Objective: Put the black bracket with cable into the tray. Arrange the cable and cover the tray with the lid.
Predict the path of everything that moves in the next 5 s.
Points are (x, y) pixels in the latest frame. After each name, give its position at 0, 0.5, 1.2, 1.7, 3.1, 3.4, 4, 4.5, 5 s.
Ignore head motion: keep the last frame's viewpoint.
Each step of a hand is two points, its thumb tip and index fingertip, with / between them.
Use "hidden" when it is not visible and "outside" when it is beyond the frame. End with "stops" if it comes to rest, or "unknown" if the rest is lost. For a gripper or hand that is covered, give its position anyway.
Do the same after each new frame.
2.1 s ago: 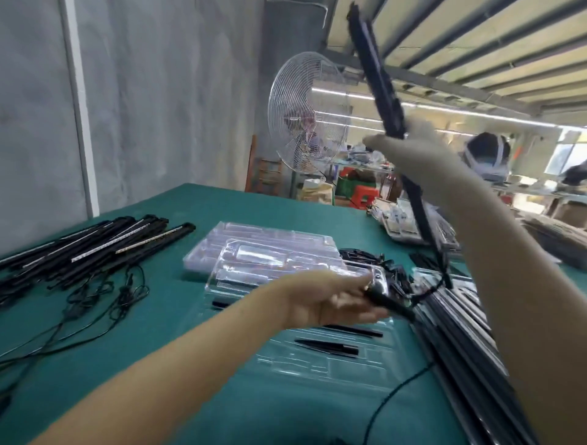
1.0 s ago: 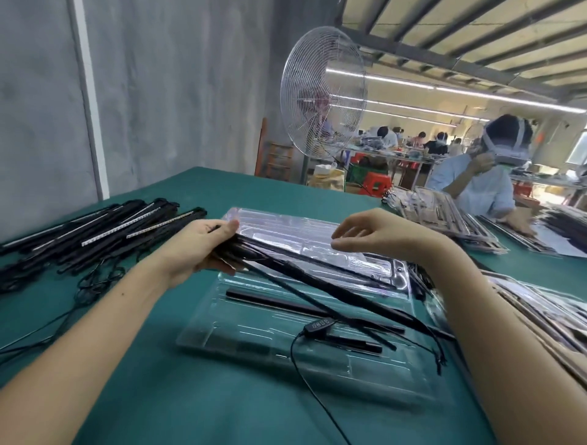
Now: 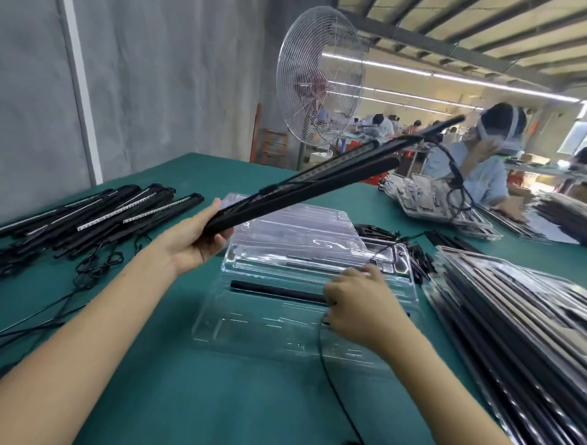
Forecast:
black bracket with cable: (316, 182) (306, 303) (304, 313) (309, 313) (322, 324) (318, 317) (313, 312) (314, 315) (309, 313)
left hand: (222, 202)/(228, 218) (243, 252)/(243, 278) (254, 286)/(240, 288) (249, 298)/(256, 292) (242, 296)/(259, 293) (237, 292)/(251, 287) (234, 290)/(248, 286) stops
right hand: (335, 302)/(337, 310) (438, 340)/(438, 338) (364, 338)/(364, 330) (371, 321)/(364, 310) (412, 358)/(424, 345) (412, 342)/(419, 330) (416, 343)/(420, 328) (426, 338)/(427, 317) (401, 333)/(405, 329)

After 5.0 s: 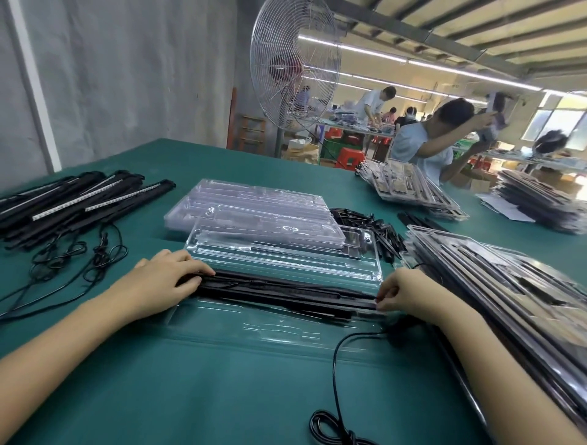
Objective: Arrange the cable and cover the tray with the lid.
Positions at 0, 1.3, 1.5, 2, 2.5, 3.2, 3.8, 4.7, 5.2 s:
black bracket with cable: (284, 294) (274, 291) (275, 292) (282, 292) (273, 286) (260, 285) (268, 295) (255, 295) (263, 287)
left hand: (204, 273)/(219, 269) (236, 283)/(236, 274) (238, 280)/(235, 272) (238, 278)/(230, 268) (250, 278)/(232, 271) (263, 323)/(234, 264) (269, 315)/(251, 259) (155, 263)/(139, 292) (153, 229)/(129, 219)
right hand: (373, 308)/(376, 304) (423, 314)/(399, 305) (381, 320)/(380, 303) (348, 321)/(340, 305) (277, 321)/(276, 311) (272, 325)/(269, 313) (319, 443)/(340, 422) (241, 234)/(242, 248) (388, 364)/(381, 311)

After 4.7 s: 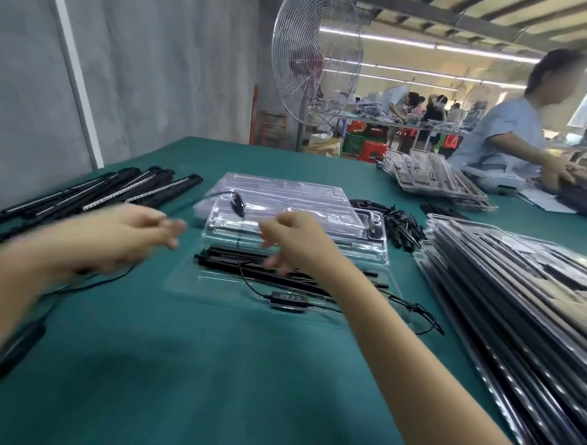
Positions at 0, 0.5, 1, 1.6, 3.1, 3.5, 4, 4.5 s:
black bracket with cable: (275, 273) (283, 271) (286, 264) (281, 266) (280, 268) (285, 268) (279, 267) (277, 267)
left hand: (190, 240)/(176, 267) (185, 216)/(164, 208) (346, 286)/(340, 272) (350, 319)/(341, 271) (347, 316)/(335, 271) (344, 315)/(337, 284) (341, 303)/(335, 275) (349, 295)/(328, 269)
right hand: (263, 218)/(264, 232) (402, 344)/(398, 296) (410, 311)/(426, 307) (405, 253)/(403, 276) (368, 239)/(371, 259) (392, 227)/(388, 247) (334, 261)/(348, 273) (354, 295)/(354, 286)

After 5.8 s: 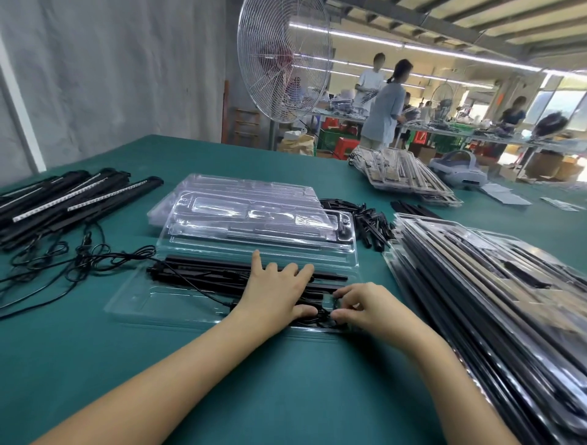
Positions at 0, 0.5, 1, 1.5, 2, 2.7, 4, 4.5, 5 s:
left hand: (318, 307)/(310, 261) (322, 304)/(308, 273) (319, 318)/(306, 297) (314, 309)/(323, 299) (308, 283)/(312, 278) (119, 265)/(121, 250) (347, 344)/(342, 314) (350, 357)/(348, 302) (329, 352)/(331, 313)
right hand: (328, 312)/(344, 323) (330, 314)/(339, 312) (330, 322)/(342, 320) (323, 321)/(337, 321) (322, 318)/(341, 310) (326, 320)/(341, 308) (354, 264)/(353, 257) (367, 221)/(367, 252) (336, 293)/(346, 295)

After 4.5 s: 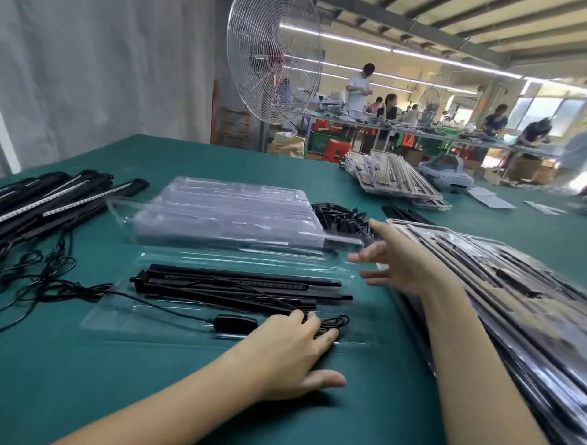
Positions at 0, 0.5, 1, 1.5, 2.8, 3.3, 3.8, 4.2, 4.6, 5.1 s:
black bracket with cable: (238, 290) (234, 296) (235, 294) (235, 294) (229, 283) (251, 268) (257, 261) (264, 252) (272, 252) (266, 253)
clear plastic tray with hinged lid: (234, 299) (230, 303) (231, 303) (234, 303) (224, 293) (245, 279) (254, 274) (262, 267) (272, 268) (268, 265)
left hand: (344, 371)/(342, 312) (323, 368)/(324, 324) (308, 297)/(321, 305) (311, 342)/(331, 311) (297, 317)/(309, 291) (241, 284)/(242, 293) (260, 280)/(258, 280) (269, 276)/(267, 273) (273, 277)/(272, 276) (268, 274)/(271, 279)
right hand: (360, 228)/(361, 260) (329, 302)/(339, 304) (353, 314)/(338, 303) (350, 312)/(363, 314) (343, 312)/(344, 312) (352, 298)/(356, 297) (328, 274)/(318, 285) (261, 276)/(268, 277) (259, 279)/(270, 279) (255, 277)/(267, 279)

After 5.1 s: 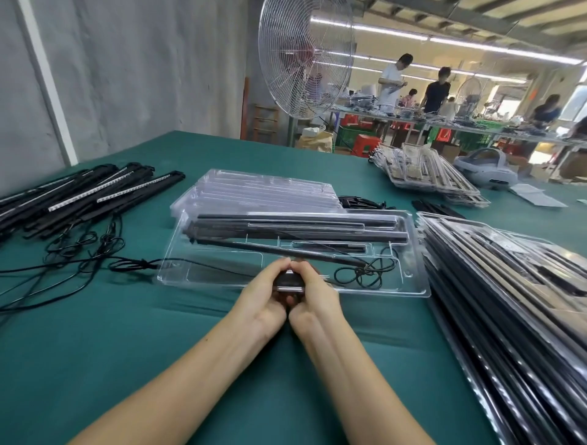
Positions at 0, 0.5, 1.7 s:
black bracket with cable: (293, 239) (300, 240) (271, 172)
clear plastic tray with hinged lid: (295, 251) (301, 252) (282, 189)
left hand: (294, 260)/(298, 265) (298, 266)/(298, 267) (227, 103)/(221, 154)
right hand: (283, 263)/(294, 265) (287, 266)/(298, 268) (343, 143)/(350, 143)

